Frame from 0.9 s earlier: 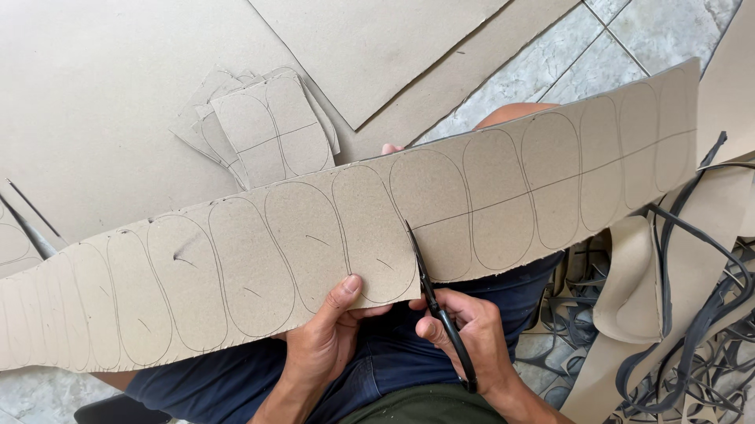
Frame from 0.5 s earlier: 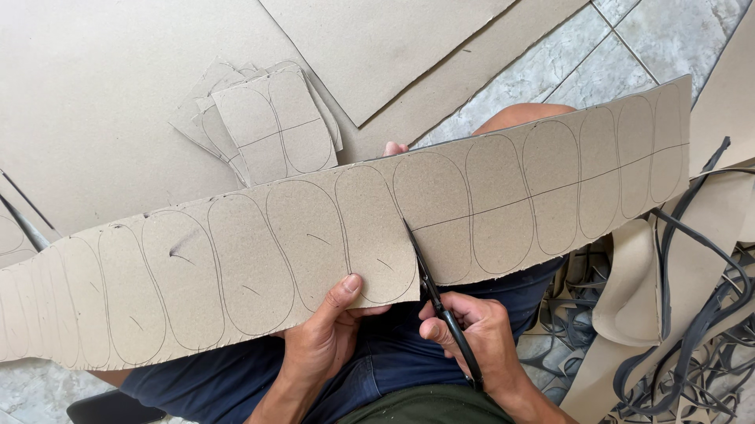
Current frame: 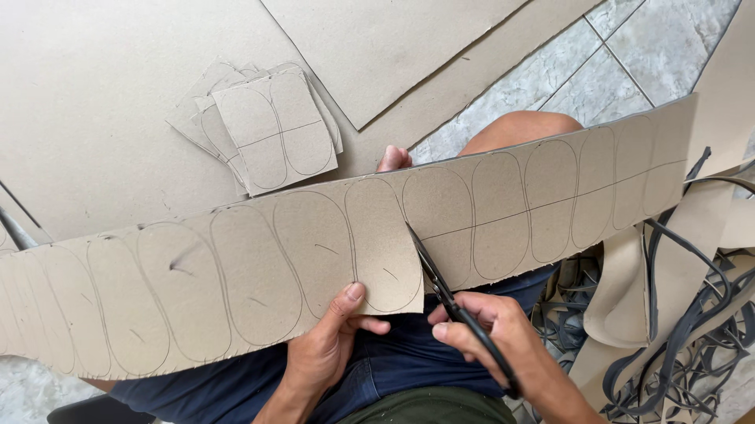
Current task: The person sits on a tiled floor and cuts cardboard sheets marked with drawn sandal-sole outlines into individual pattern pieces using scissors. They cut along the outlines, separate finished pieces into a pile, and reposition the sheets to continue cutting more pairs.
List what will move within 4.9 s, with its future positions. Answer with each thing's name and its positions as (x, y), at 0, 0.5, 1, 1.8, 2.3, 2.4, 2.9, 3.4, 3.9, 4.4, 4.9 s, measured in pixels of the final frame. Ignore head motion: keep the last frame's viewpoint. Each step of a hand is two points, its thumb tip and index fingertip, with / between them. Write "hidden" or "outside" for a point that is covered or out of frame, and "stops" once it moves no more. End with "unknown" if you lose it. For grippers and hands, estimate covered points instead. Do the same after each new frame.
black scissors: (454, 309) (444, 296) (447, 295) (443, 271) (456, 316) (471, 327) (507, 336) (434, 331) (426, 324) (427, 332) (446, 334)
long cardboard strip with sole outlines: (283, 269) (270, 272) (264, 271) (199, 288) (47, 217) (78, 229) stops
shorter cardboard strip with sole outlines and center line: hidden hidden hidden (550, 204) (550, 204) (550, 204) (543, 135) (421, 176) (424, 193) (461, 227) (432, 256)
left hand: (353, 288)/(360, 266) (356, 289)/(367, 269) (358, 290)/(373, 275) (355, 295)/(368, 273) (265, 137)/(303, 125) (350, 164)/(375, 150) (347, 248)/(347, 190) (300, 284)/(302, 244) (291, 295)/(291, 247) (307, 316)/(315, 273) (310, 310)/(315, 276)
right hand: (441, 328)/(436, 325) (423, 301)/(428, 303) (426, 305)/(432, 314) (427, 276)/(424, 295) (436, 343)/(438, 329) (448, 352)/(450, 330) (487, 371)/(466, 326) (419, 360)/(397, 300) (405, 364)/(417, 336) (408, 367)/(425, 339) (430, 359)/(430, 345)

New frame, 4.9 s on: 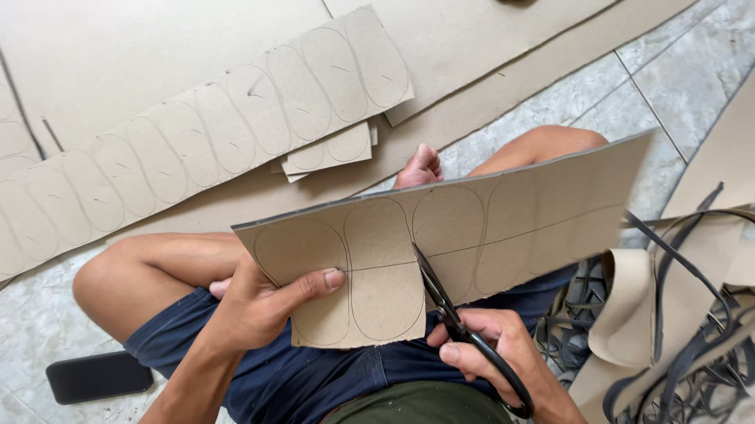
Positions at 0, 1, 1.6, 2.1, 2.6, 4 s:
black scissors: (458, 327) (459, 324) (476, 292) (495, 303) (446, 305) (447, 319)
shorter cardboard strip with sole outlines and center line: (454, 247) (500, 246) (546, 234) (542, 236) (388, 174) (414, 233)
small cardboard piece with two sole outlines: hidden (374, 303) (316, 196) (286, 111) stops
left hand: (337, 279)/(342, 252) (357, 299)/(368, 265) (285, 177)/(281, 151) (453, 250)/(458, 222) (302, 229)/(300, 196) (309, 272)/(313, 232)
right hand: (441, 348)/(439, 338) (436, 329)/(435, 318) (458, 301)/(451, 312) (469, 322)/(461, 303) (440, 328)/(411, 282) (424, 348)/(435, 329)

